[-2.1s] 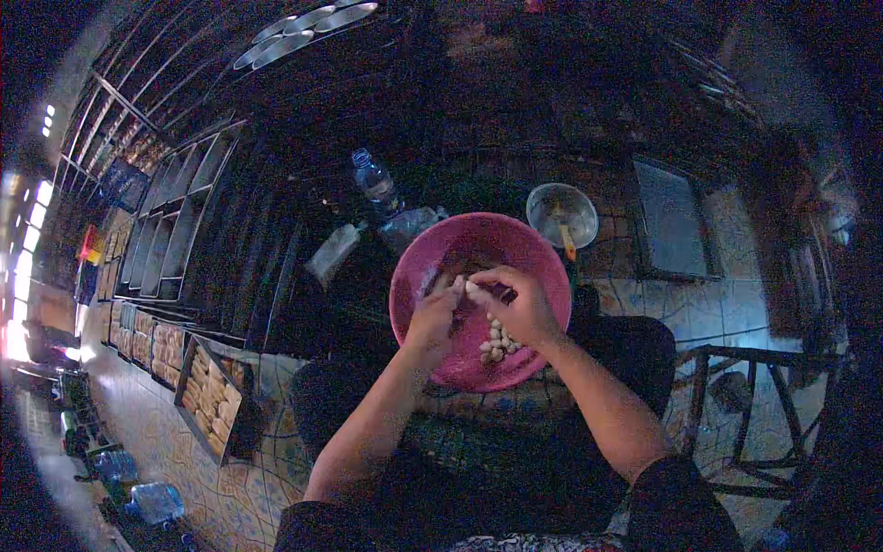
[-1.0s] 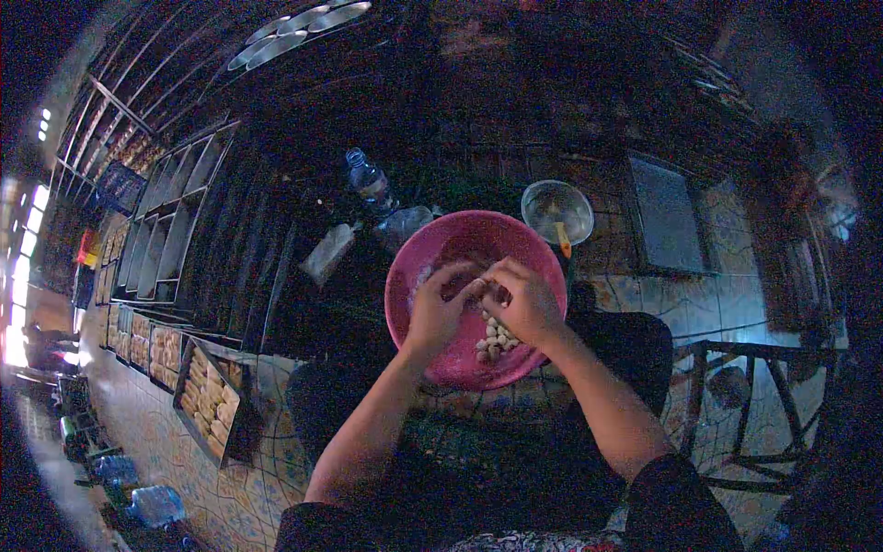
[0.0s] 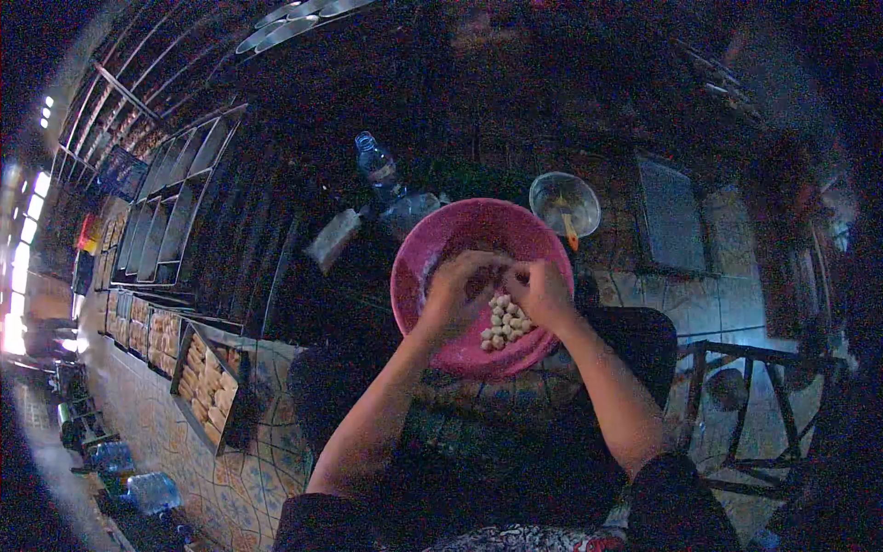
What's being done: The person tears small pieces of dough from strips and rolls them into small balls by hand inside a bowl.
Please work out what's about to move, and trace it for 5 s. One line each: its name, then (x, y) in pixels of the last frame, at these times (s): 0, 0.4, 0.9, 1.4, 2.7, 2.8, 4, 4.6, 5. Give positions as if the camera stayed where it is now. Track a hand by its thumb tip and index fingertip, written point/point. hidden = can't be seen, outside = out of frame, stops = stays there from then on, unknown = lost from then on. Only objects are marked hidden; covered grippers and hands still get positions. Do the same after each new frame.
small dough piece: hidden hidden hidden hidden hidden hidden (488, 296) (494, 284) (501, 274)
left hand: (497, 285)/(498, 256) (486, 273)/(477, 251) (495, 298)/(502, 253) (447, 288)/(452, 272) (460, 278)/(466, 279) (459, 278)/(465, 275) (459, 316)/(453, 307) (448, 304)/(441, 303) (463, 274)/(463, 251)
right hand: (500, 272)/(506, 274) (499, 261)/(503, 262) (513, 270)/(507, 253) (514, 325)/(513, 316) (484, 296)/(479, 274) (485, 298)/(479, 277) (483, 301)/(498, 292) (492, 294)/(488, 282) (500, 279)/(505, 263)

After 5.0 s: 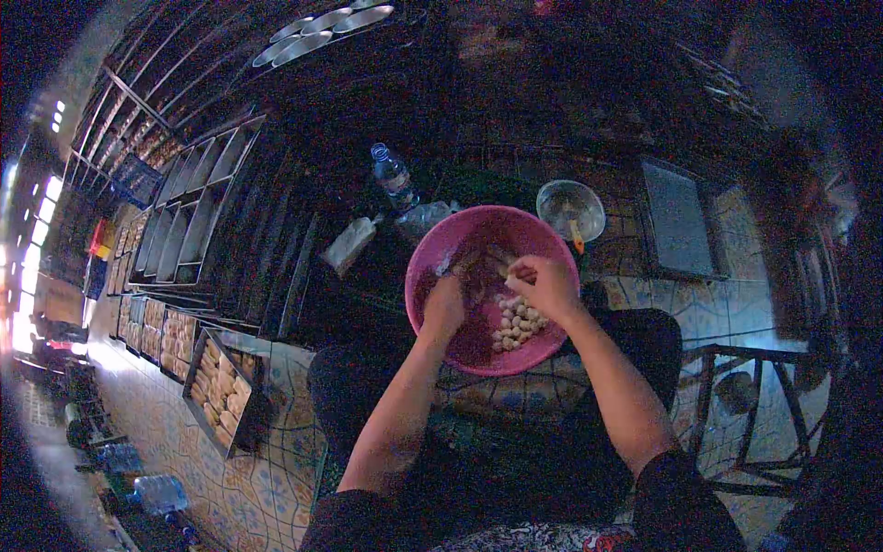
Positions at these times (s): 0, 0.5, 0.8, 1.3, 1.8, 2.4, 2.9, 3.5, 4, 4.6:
small dough piece: (509, 276) (498, 276) (496, 274) (498, 262) stops
left hand: (473, 276)/(474, 255) (496, 282)/(490, 269) (498, 274)/(492, 270) (485, 262)/(493, 262) (484, 258)/(487, 258) (493, 261)/(491, 255) (501, 261)/(501, 254) (488, 258)/(490, 253) (498, 266)/(493, 259) (492, 265)/(499, 261)
right hand: (509, 281)/(513, 266) (504, 281)/(511, 256) (508, 269)/(517, 252) (502, 269)/(506, 246) (505, 264)/(495, 261) (506, 266)/(503, 262) (514, 260)/(512, 252) (508, 261)/(505, 251) (518, 261)/(512, 256) (509, 267)/(506, 261)

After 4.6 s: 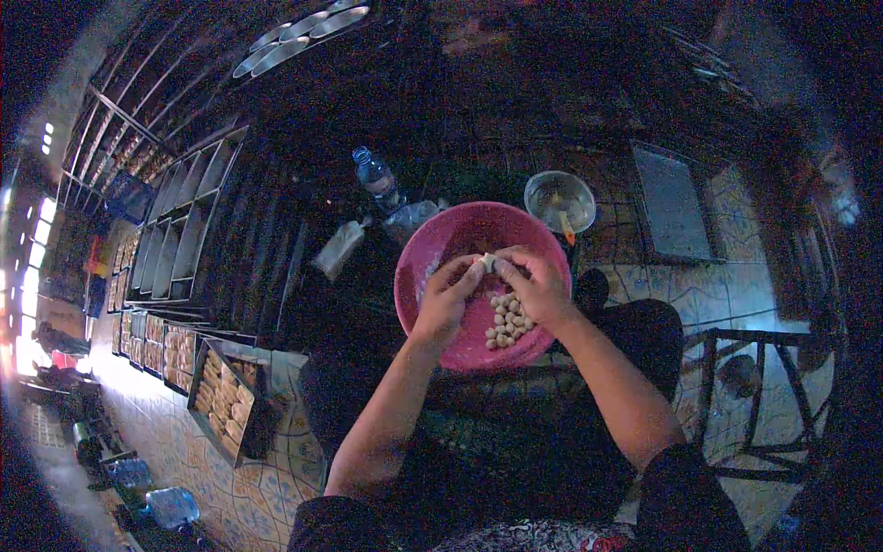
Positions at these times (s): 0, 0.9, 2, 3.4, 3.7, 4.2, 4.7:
left hand: (478, 263)/(485, 258) (470, 258)/(477, 254) (482, 257)/(496, 263) (483, 275)/(480, 266) (467, 275)/(467, 258) (462, 286)/(459, 286) (462, 293)/(459, 292)
right hand: (495, 263)/(492, 257) (489, 267)/(488, 257) (496, 282)/(501, 261) (493, 293)/(487, 267) (503, 277)/(497, 260) (518, 320)/(513, 309) (518, 308)/(515, 295)

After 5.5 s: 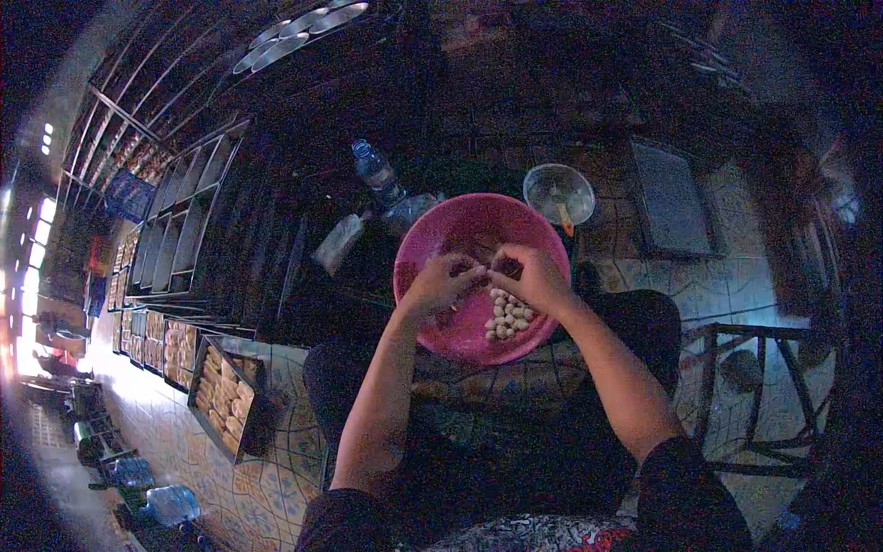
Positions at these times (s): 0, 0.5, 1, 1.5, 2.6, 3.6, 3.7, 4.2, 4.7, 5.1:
small dough piece: hidden hidden (510, 246) (505, 265) (478, 257) (476, 254) (479, 260) stops
left hand: (480, 269)/(477, 269) (478, 273)/(476, 271) (461, 278)/(456, 265) (453, 252)/(463, 254) (472, 247)/(478, 261) (475, 255)/(473, 250) (472, 257)/(470, 254) (474, 257)/(475, 256) (472, 257)/(480, 260) (470, 256)/(479, 252)
right hand: (490, 275)/(495, 262) (487, 275)/(485, 264) (508, 242)/(512, 238) (514, 255)/(496, 249) (482, 266)/(485, 252) (490, 266)/(479, 245) (487, 271)/(483, 252) (485, 269)/(488, 250) (482, 276)/(486, 258) (481, 273)/(484, 248)

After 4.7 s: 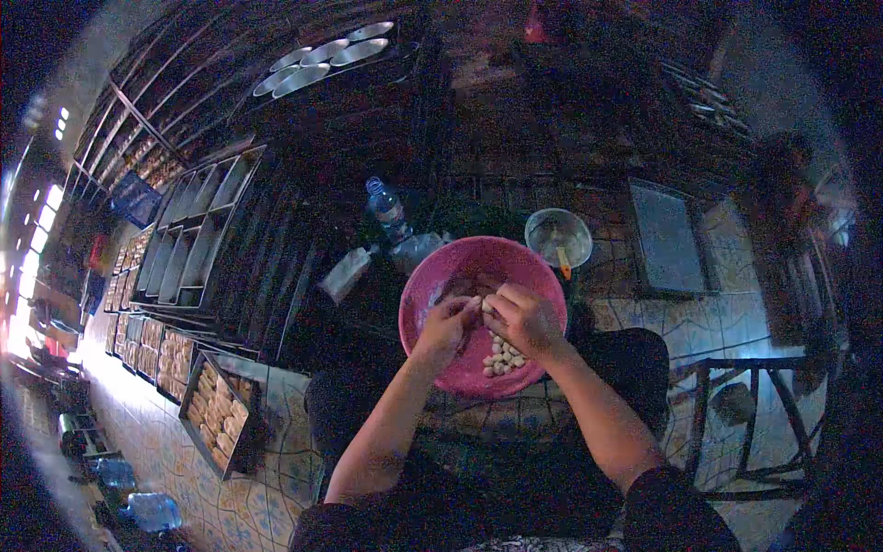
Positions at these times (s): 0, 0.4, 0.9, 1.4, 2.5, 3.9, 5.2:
small dough piece: (486, 304) (483, 303) (482, 298) (504, 294) (480, 305) (487, 303) (501, 312)
right hand: (485, 316)/(490, 299) (485, 314)/(488, 291) (488, 312)/(487, 285) (498, 293)/(506, 279) (487, 315)/(485, 274) (493, 312)/(495, 290) (492, 311)/(495, 302)

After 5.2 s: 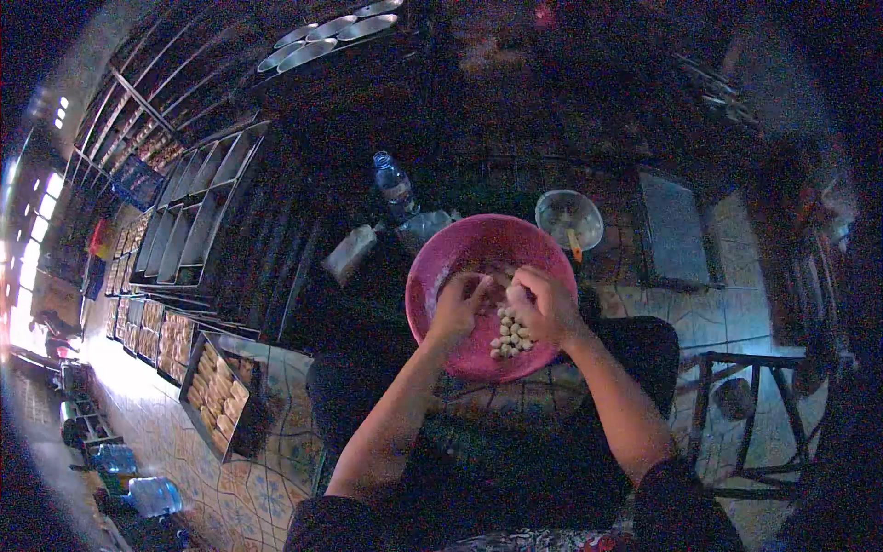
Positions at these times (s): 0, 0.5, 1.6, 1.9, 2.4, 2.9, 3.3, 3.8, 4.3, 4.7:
left hand: (491, 285)/(486, 274) (471, 298)/(468, 299) (494, 302)/(489, 291) (491, 303)/(491, 295) (487, 300)/(490, 289) (475, 306)/(471, 308) (498, 288)/(493, 277) (481, 266)/(474, 259) (499, 282)/(494, 270) (496, 279)/(499, 277)
right hand: (504, 291)/(507, 282) (528, 326)/(520, 321) (502, 306)/(507, 291) (502, 315)/(505, 301) (508, 302)/(505, 289) (518, 282)/(515, 272) (507, 292)/(507, 276) (509, 276)/(512, 256) (513, 277)/(521, 258) (518, 273)/(525, 260)

